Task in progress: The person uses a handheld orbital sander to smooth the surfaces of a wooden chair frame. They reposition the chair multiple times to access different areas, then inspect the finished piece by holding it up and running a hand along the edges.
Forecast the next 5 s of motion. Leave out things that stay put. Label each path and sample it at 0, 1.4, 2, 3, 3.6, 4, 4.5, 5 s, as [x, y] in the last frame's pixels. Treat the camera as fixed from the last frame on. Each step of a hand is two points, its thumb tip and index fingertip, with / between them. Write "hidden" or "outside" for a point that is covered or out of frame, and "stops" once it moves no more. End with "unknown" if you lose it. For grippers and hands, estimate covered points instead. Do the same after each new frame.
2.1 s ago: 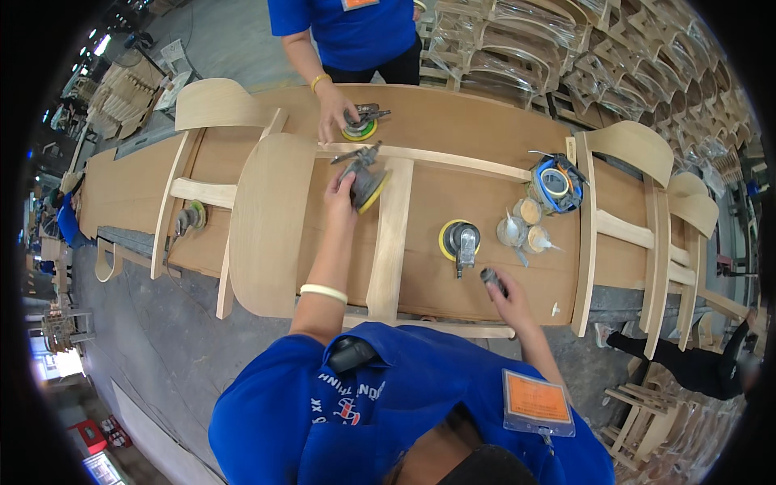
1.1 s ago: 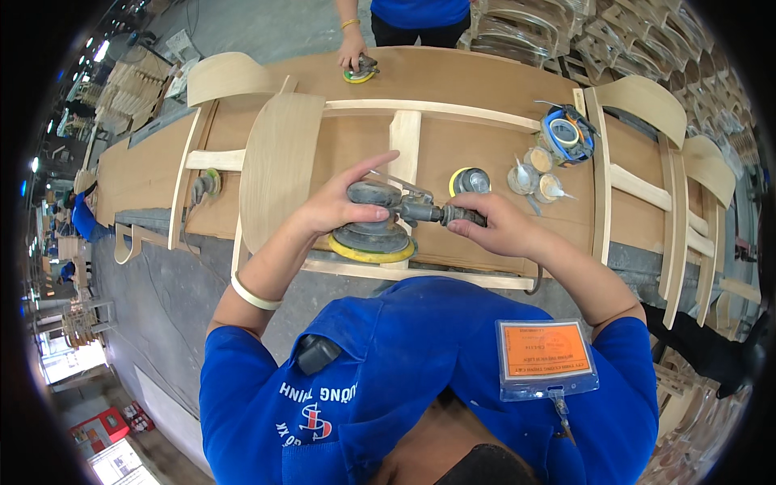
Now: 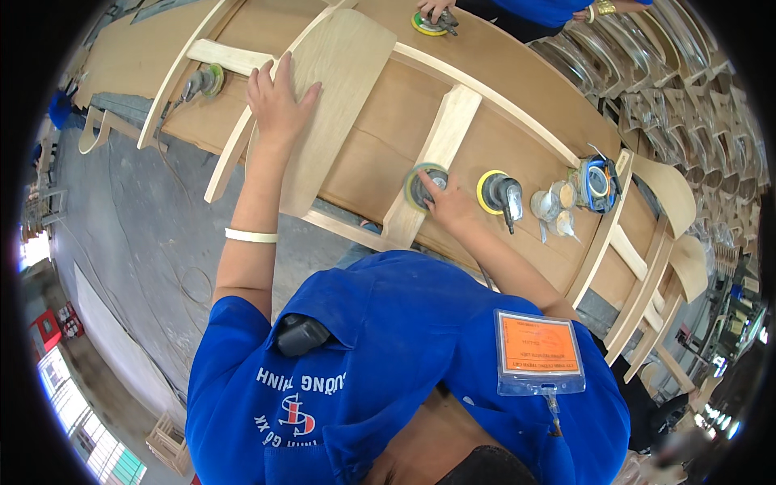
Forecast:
orbital sander with worn yellow pad: [427, 187] [454, 174] [525, 154] [491, 60] [479, 58] stops
orbital sander with bright yellow pad: [500, 194] [500, 194] [500, 194] [500, 194] [501, 198] [525, 203] [519, 249] [489, 232]
air hose with black coupler: hidden [471, 216] [523, 206] [516, 262] [536, 271] [572, 238] [554, 248] [523, 213]
left hand: [318, 82]/[293, 50] [443, 187]/[483, 152] [513, 165]/[543, 157] [493, 82]/[501, 57] [485, 201]/[513, 188] [514, 192]/[521, 162] [500, 233]/[532, 178] [477, 236]/[512, 168]
right hand: [431, 202]/[423, 170] [455, 223]/[463, 204] [518, 201]/[522, 194] [508, 258]/[515, 250] [529, 274]/[539, 261] [566, 243]/[570, 229] [545, 256]/[545, 236] [479, 248]/[521, 177]

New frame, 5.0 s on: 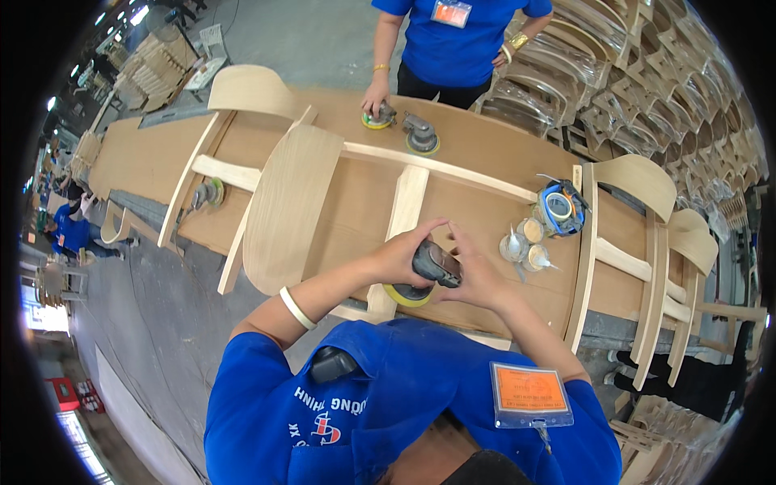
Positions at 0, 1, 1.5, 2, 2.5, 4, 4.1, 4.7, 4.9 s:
orbital sander with bright yellow pad: [421, 273] [402, 192] [407, 188] [407, 186] [405, 185] [405, 260] [407, 263] [435, 279] [436, 282]
air hose with black coupler: [473, 256] [443, 235] [446, 232] [445, 228] [443, 226] hidden hidden hidden hidden
left hand: [429, 285]/[444, 219] [313, 154]/[296, 138] [313, 156]/[298, 140] [313, 157]/[298, 140] [313, 156]/[298, 139] [395, 208]/[394, 193] [399, 208]/[398, 190] [413, 203]/[405, 179] [418, 194]/[407, 170]
right hand: [435, 295]/[455, 224] [412, 206]/[406, 181] [419, 202]/[416, 176] [420, 198]/[417, 173] [417, 196]/[415, 171] [418, 277]/[400, 246] [418, 282]/[402, 250] [439, 300]/[440, 263] [439, 302]/[440, 267]

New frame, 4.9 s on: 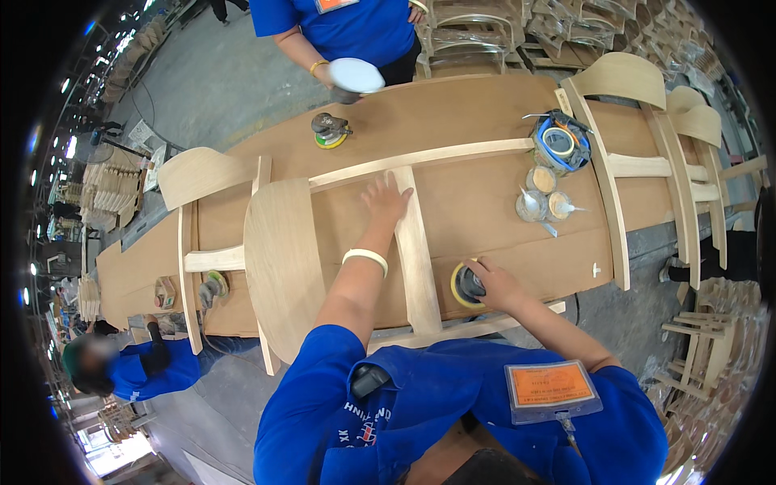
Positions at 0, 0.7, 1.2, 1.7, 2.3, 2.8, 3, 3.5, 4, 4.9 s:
wooden chair frame: [416, 250] [416, 250] [416, 250] [416, 250] [423, 277] [412, 250] [410, 251] [421, 279] [414, 254] [395, 248]
orbital sander with bright yellow pad: [469, 284] [461, 274] [411, 204] [411, 233] [417, 255] [422, 300] [428, 303] [417, 250] [433, 291] [393, 289]
left hand: [410, 192]/[387, 172] [416, 237]/[403, 219] [268, 280]/[247, 279] [277, 270]/[251, 270] [271, 269]/[243, 263] [273, 301]/[265, 294] [272, 302]/[266, 294] [274, 302]/[270, 294] [270, 314]/[273, 305] [244, 291]/[243, 281]
right hand: [480, 296]/[467, 262] [472, 287]/[453, 263] [422, 210]/[403, 187] [427, 240]/[402, 219] [432, 255]/[405, 249] [439, 302]/[413, 302] [444, 307]/[418, 308] [433, 254]/[406, 240] [453, 293]/[422, 283] [411, 302]/[387, 279]

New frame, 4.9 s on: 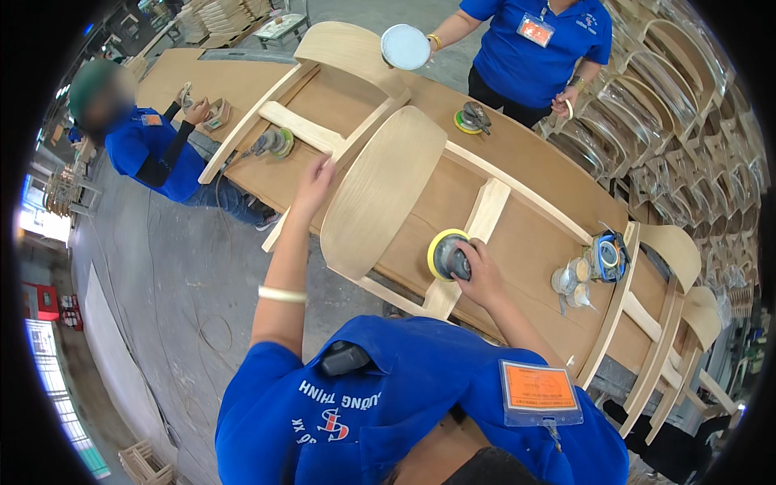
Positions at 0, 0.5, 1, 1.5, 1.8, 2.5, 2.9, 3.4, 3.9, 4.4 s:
wooden chair frame: [479, 228] [471, 240] [474, 232] [471, 239] [465, 251] [463, 254] [468, 248] [457, 261] [463, 251] [477, 239]
orbital sander with bright yellow pad: [451, 256] [374, 188] [371, 177] [364, 200] [397, 147] [418, 165] [382, 229] [415, 173] [375, 255] [446, 268]
air hose with black coupler: hidden hidden hidden hidden [434, 204] [439, 221] [440, 223] [440, 227] hidden hidden
left hand: [333, 160]/[334, 153] [319, 224]/[333, 222] [323, 225]/[335, 223] [322, 226]/[334, 224] [322, 227]/[335, 225] [320, 227]/[332, 224] [317, 226]/[329, 222] [323, 222]/[335, 221] [324, 220]/[337, 221] [329, 272]/[350, 276]
right hand: [454, 276]/[456, 244] [384, 210]/[369, 179] [380, 194]/[370, 161] [378, 218]/[360, 190] [402, 160]/[404, 127] [421, 175]/[429, 143] [387, 258]/[376, 228] [419, 188]/[420, 153] [383, 283]/[363, 258] [457, 293]/[456, 258]

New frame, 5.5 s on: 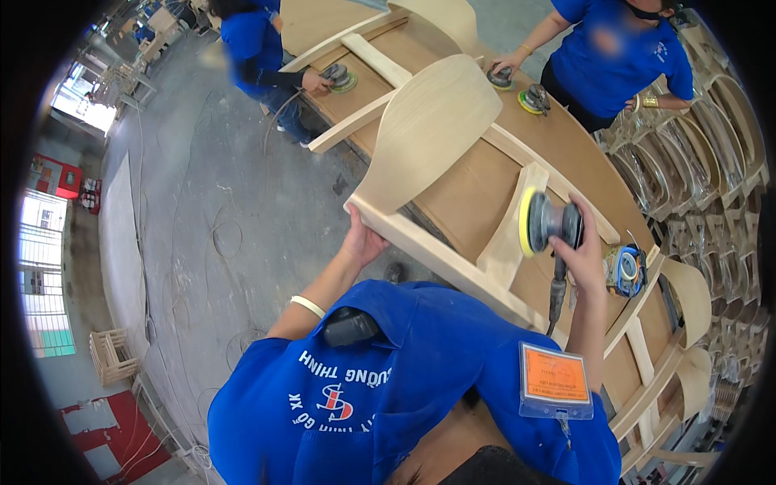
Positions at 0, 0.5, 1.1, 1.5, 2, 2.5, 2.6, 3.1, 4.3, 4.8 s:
wooden chair frame: [512, 236] [518, 233] [527, 214] [526, 195] [505, 138] [545, 174] [543, 175] [559, 180] [555, 166] [552, 168]
orbital sander with bright yellow pad: [549, 222] [525, 148] [612, 216] [647, 261] [562, 339] [545, 303] [544, 303] [543, 300] [553, 300] [557, 303]
air hose with black coupler: [558, 295] [543, 242] [594, 312] [562, 322] [541, 328] [529, 331] [526, 333] [521, 330] [534, 326] [551, 334]
left hand: [347, 205]/[385, 203] [374, 206]/[393, 200] [392, 196]/[405, 174] [404, 165]/[415, 154] [443, 111]/[448, 103] [414, 108]/[424, 102] [411, 108]/[421, 103] [407, 102]/[424, 97] [430, 90]/[443, 85] [432, 105]/[445, 96]
right hand: [553, 243]/[571, 198] [535, 169]/[555, 118] [614, 244]/[652, 203] [642, 294]/[687, 267] [558, 360]/[578, 329] [540, 312]/[565, 298] [539, 310]/[564, 298] [537, 307]/[563, 299] [550, 306]/[575, 295] [577, 256]/[597, 235]

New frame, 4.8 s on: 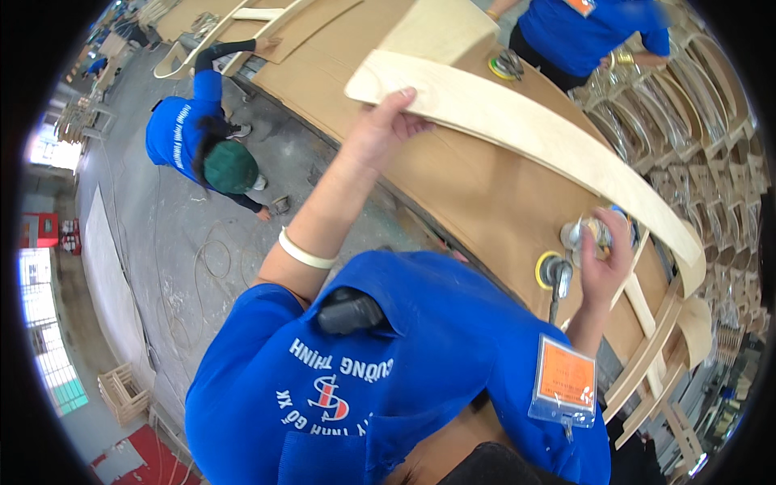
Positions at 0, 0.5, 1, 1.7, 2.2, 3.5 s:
wooden chair frame: [546, 145] [522, 126] [542, 130] [539, 119] [527, 129] [544, 130]
left hand: [407, 89]/[418, 77] [394, 96]/[407, 86] [287, 81]/[285, 77] [423, 117]/[422, 120] [256, 42]/[250, 46] [416, 151]/[423, 128]
right hand: [578, 232]/[596, 209] [562, 174]/[602, 126] [571, 142]/[601, 96] [605, 119]/[630, 84] [610, 106]/[633, 98] [640, 84]/[640, 90]

